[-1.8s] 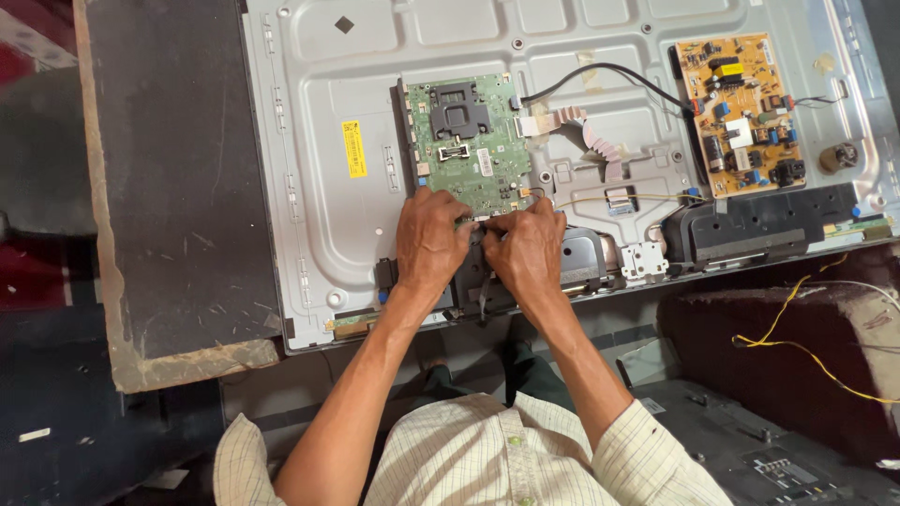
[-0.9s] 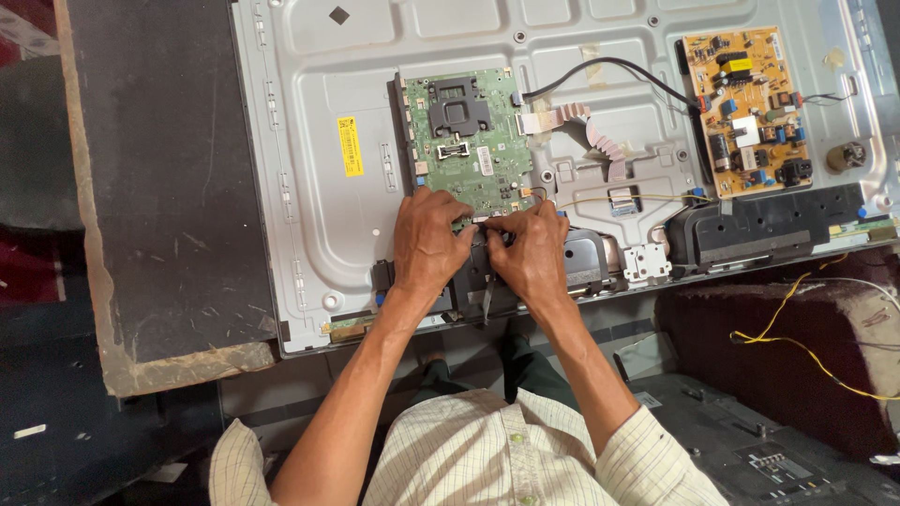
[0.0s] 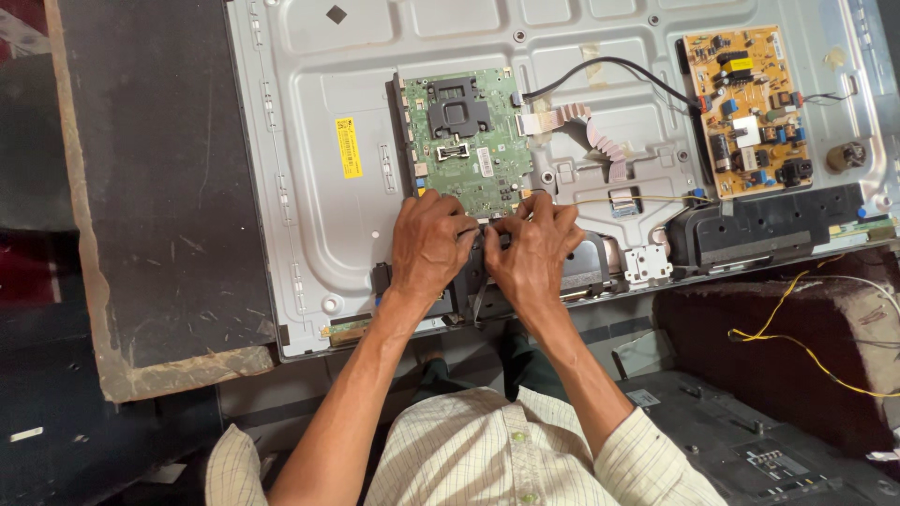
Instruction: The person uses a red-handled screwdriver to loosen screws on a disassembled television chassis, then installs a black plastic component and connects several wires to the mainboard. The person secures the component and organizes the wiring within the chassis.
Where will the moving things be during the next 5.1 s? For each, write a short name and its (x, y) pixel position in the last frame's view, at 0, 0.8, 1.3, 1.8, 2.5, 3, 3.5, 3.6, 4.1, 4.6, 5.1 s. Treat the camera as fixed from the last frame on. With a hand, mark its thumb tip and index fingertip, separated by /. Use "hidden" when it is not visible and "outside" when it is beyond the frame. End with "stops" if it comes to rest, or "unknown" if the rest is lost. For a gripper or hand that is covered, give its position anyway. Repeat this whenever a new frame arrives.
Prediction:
black cable with small plastic module: (482, 291) (478, 289) (477, 285) (470, 283) (481, 273) (481, 274) (476, 277) (478, 273) (475, 282) (489, 269) (466, 275)
left hand: (479, 232)/(477, 223) (478, 226)/(471, 209) (476, 219)/(471, 210) (473, 223)/(468, 210) (478, 218)/(474, 208) (474, 222)/(472, 209) (472, 222)/(469, 212) (474, 217)/(470, 211) (474, 222)/(469, 212) (483, 297)/(464, 292) (458, 290)/(454, 287)
right hand: (486, 233)/(495, 228) (486, 228)/(494, 226) (483, 230)/(492, 227) (483, 223)/(492, 223) (492, 212)/(488, 205) (491, 220)/(478, 213) (487, 221)/(485, 213) (489, 215)/(490, 208) (486, 236)/(493, 229) (553, 254)/(552, 232) (502, 265)/(500, 251)

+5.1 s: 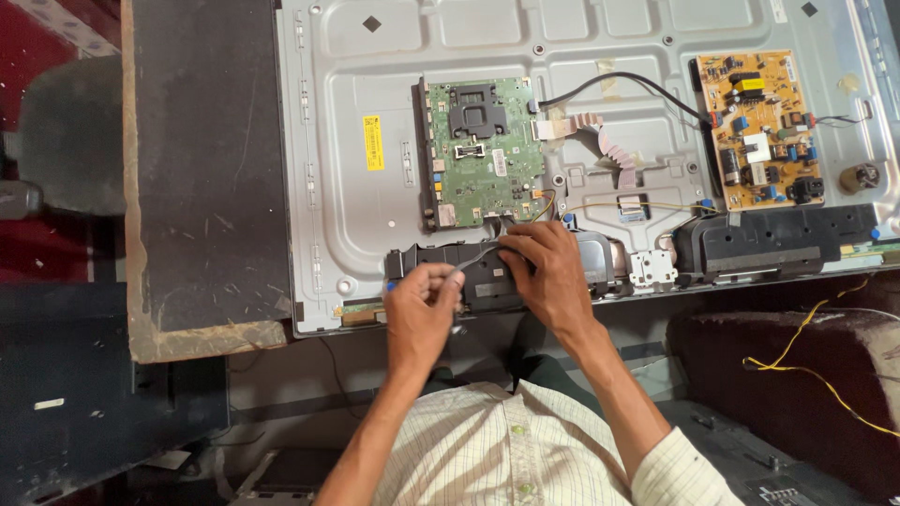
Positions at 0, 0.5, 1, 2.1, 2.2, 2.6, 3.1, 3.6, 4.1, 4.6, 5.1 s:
black cable with small plastic module: (470, 261) (442, 277) (445, 283) (435, 285) (435, 284) (428, 281) (419, 274) stops
left hand: (460, 275)/(457, 273) (431, 321)/(429, 280) (440, 338)/(423, 300) (387, 328)/(396, 323) (379, 329)/(390, 324) (389, 349)/(388, 332) (385, 345)/(381, 325) (379, 348)/(376, 338) (376, 339)/(375, 332) stops
right hand: (504, 254)/(503, 239) (524, 281)/(522, 267) (455, 363)/(458, 339) (436, 345)/(445, 331) (431, 346)/(439, 332) (408, 343)/(417, 332) (403, 341)/(409, 330) (400, 344)/(408, 334) (396, 344)/(402, 331) stops

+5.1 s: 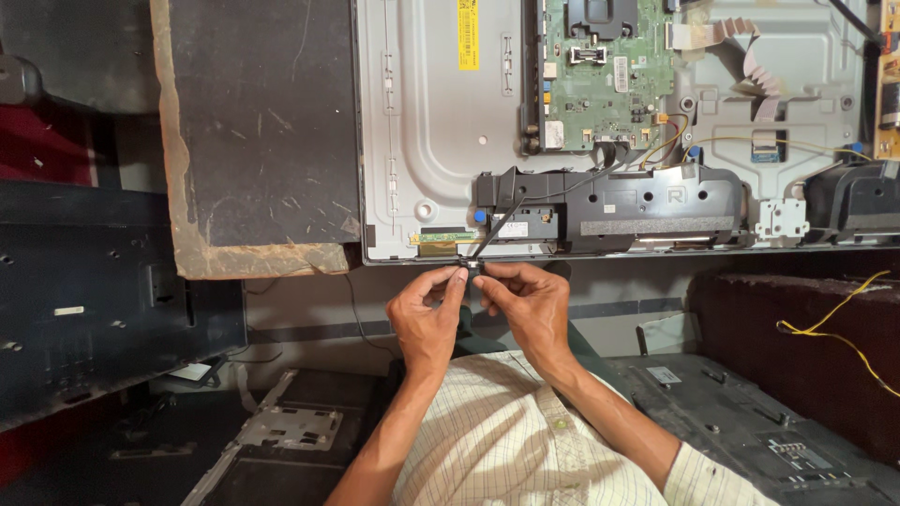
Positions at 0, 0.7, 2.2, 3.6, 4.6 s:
black cable with small plastic module: (513, 207) (514, 209) (549, 227) (541, 208) (548, 176)
left hand: (462, 273)/(458, 269) (463, 272)/(457, 262) (542, 310)/(539, 286) (570, 191)/(574, 171) (538, 176)/(556, 160)
right hand: (483, 282)/(484, 268) (484, 281)/(483, 267) (554, 318)/(552, 286) (479, 282)/(507, 292) (636, 172)/(622, 166)

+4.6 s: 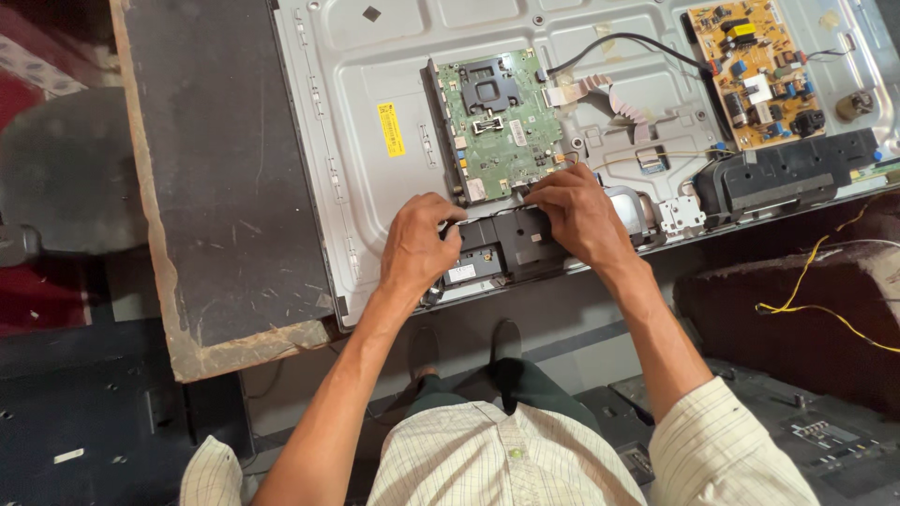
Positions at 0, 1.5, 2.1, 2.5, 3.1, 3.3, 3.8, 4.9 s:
black cable with small plastic module: (471, 219) (499, 209) (496, 210) (494, 208) (492, 209) (494, 208) (493, 208) (503, 208)
left hand: (460, 221)/(470, 205) (478, 210)/(489, 207) (478, 209)/(490, 205) (479, 202)/(485, 203) (490, 191)/(487, 191) (489, 196)/(491, 192) (490, 199)/(485, 196) (498, 199)/(487, 204)
right hand: (542, 200)/(530, 198) (553, 201)/(534, 199) (513, 214)/(510, 204) (513, 210)/(507, 205) (505, 202)/(506, 194) (504, 205)/(511, 193) (500, 208)/(511, 200) (525, 202)/(528, 191)

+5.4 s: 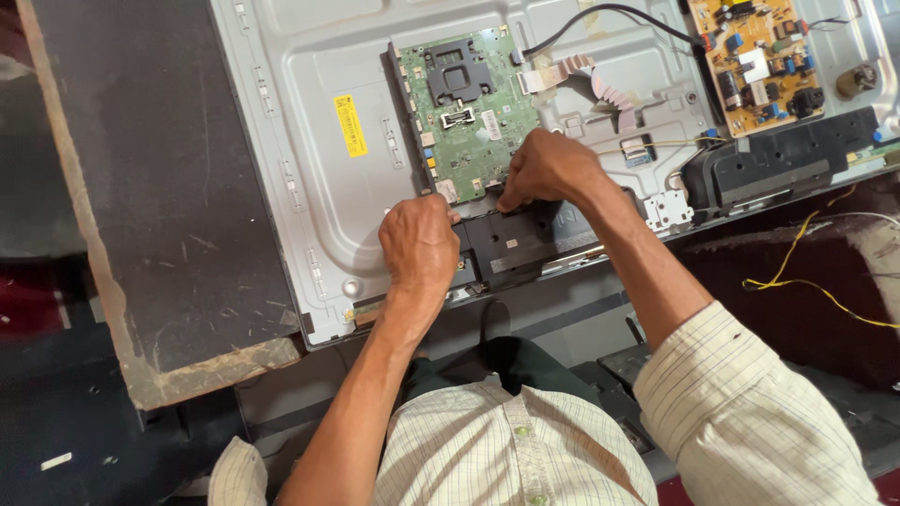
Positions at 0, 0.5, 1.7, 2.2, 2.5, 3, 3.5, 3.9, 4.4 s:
left hand: (449, 207)/(447, 216) (447, 229)/(460, 220) (445, 229)/(452, 215) (452, 223)/(450, 219) (442, 231)/(446, 215) (451, 226)/(447, 218) (470, 215)/(449, 219) stops
right hand: (502, 214)/(513, 197) (507, 208)/(486, 206) (482, 215)/(489, 207) (482, 212)/(496, 205) (481, 214)/(494, 206) (529, 204)/(510, 201) (524, 200)/(516, 193) (529, 204)/(510, 195) (520, 196)/(508, 190)

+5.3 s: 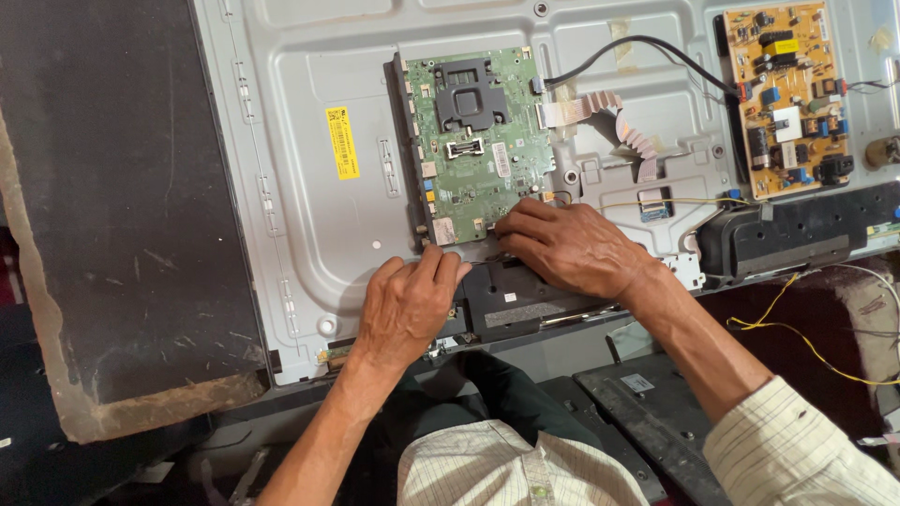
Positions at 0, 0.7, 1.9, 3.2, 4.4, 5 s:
black cable with small plastic module: (478, 261) (484, 261) (494, 262) (496, 258) (492, 259) (485, 264)
left hand: (465, 268)/(441, 276) (472, 264)/(456, 277) (485, 264)/(476, 259) (487, 253)/(478, 254) (467, 265)/(477, 256) (449, 277)/(467, 262)
right hand: (523, 258)/(511, 245) (530, 264)/(511, 254) (519, 257)/(517, 248) (541, 267)/(512, 254) stops

